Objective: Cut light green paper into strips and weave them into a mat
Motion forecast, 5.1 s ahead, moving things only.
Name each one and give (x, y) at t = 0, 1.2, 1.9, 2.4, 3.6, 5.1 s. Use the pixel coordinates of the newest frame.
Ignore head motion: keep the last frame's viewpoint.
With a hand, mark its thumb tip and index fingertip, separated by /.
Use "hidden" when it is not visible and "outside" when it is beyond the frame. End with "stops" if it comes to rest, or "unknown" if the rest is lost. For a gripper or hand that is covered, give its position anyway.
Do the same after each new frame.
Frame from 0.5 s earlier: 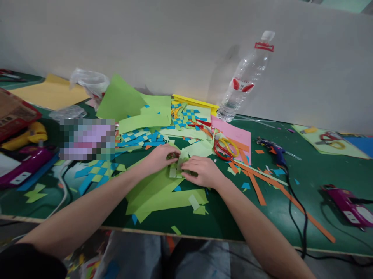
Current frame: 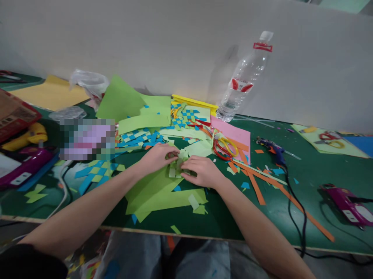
green paper strip: (174, 156) (171, 151) (164, 150) (162, 152) stops
left hand: (177, 158)/(179, 156) (176, 142)/(171, 157) (171, 135)/(172, 151) (169, 133)/(172, 146) stops
right hand: (181, 175)/(181, 172) (180, 176)/(179, 170) (176, 157)/(177, 158) (179, 156)/(173, 152) (176, 159)/(172, 153) (173, 162)/(171, 157)

